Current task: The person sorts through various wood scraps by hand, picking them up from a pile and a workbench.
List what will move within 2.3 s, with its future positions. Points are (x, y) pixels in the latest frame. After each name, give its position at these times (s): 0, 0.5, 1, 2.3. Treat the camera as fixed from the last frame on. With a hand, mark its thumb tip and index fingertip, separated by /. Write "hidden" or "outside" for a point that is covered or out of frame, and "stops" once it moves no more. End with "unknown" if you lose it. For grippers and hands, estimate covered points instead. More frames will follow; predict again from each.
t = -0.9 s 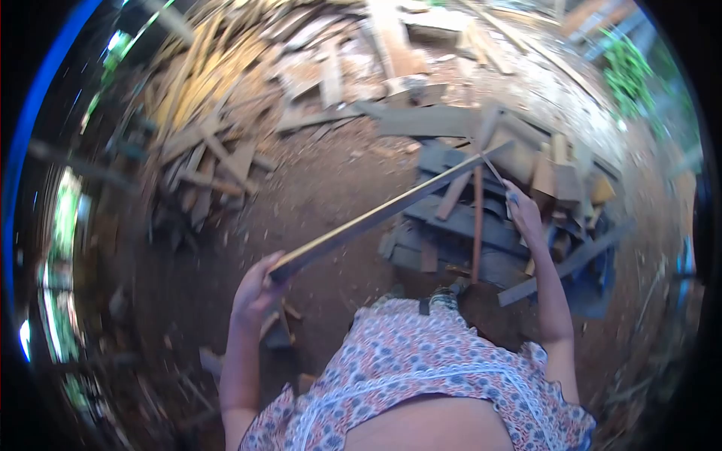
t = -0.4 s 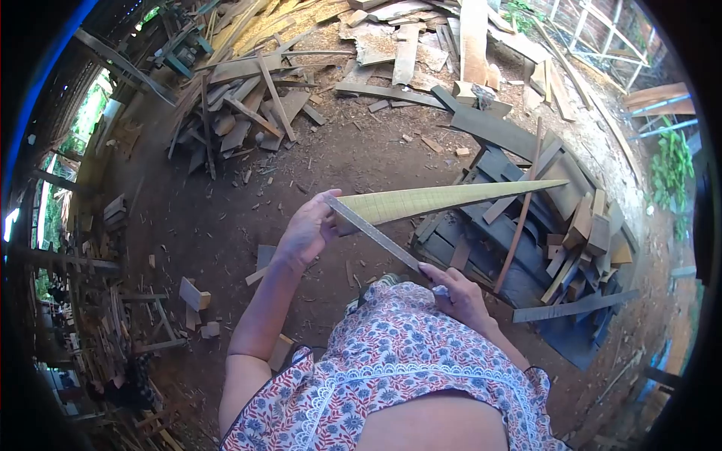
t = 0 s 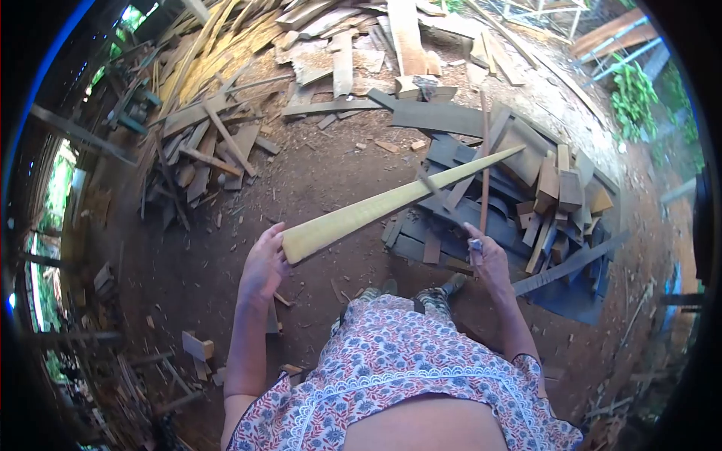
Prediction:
long yellowish wooden plank: (397, 200) (424, 187) (393, 187) (427, 178)
flat metal file: (444, 202) (532, 180) (427, 195) (534, 181)
left hand: (279, 235)/(282, 224) (288, 232)/(282, 218) (290, 227)/(283, 212) (300, 224)/(280, 201)
right hand: (471, 243)/(469, 225) (534, 192)/(535, 186) (452, 227)/(449, 207) (536, 199)/(538, 193)

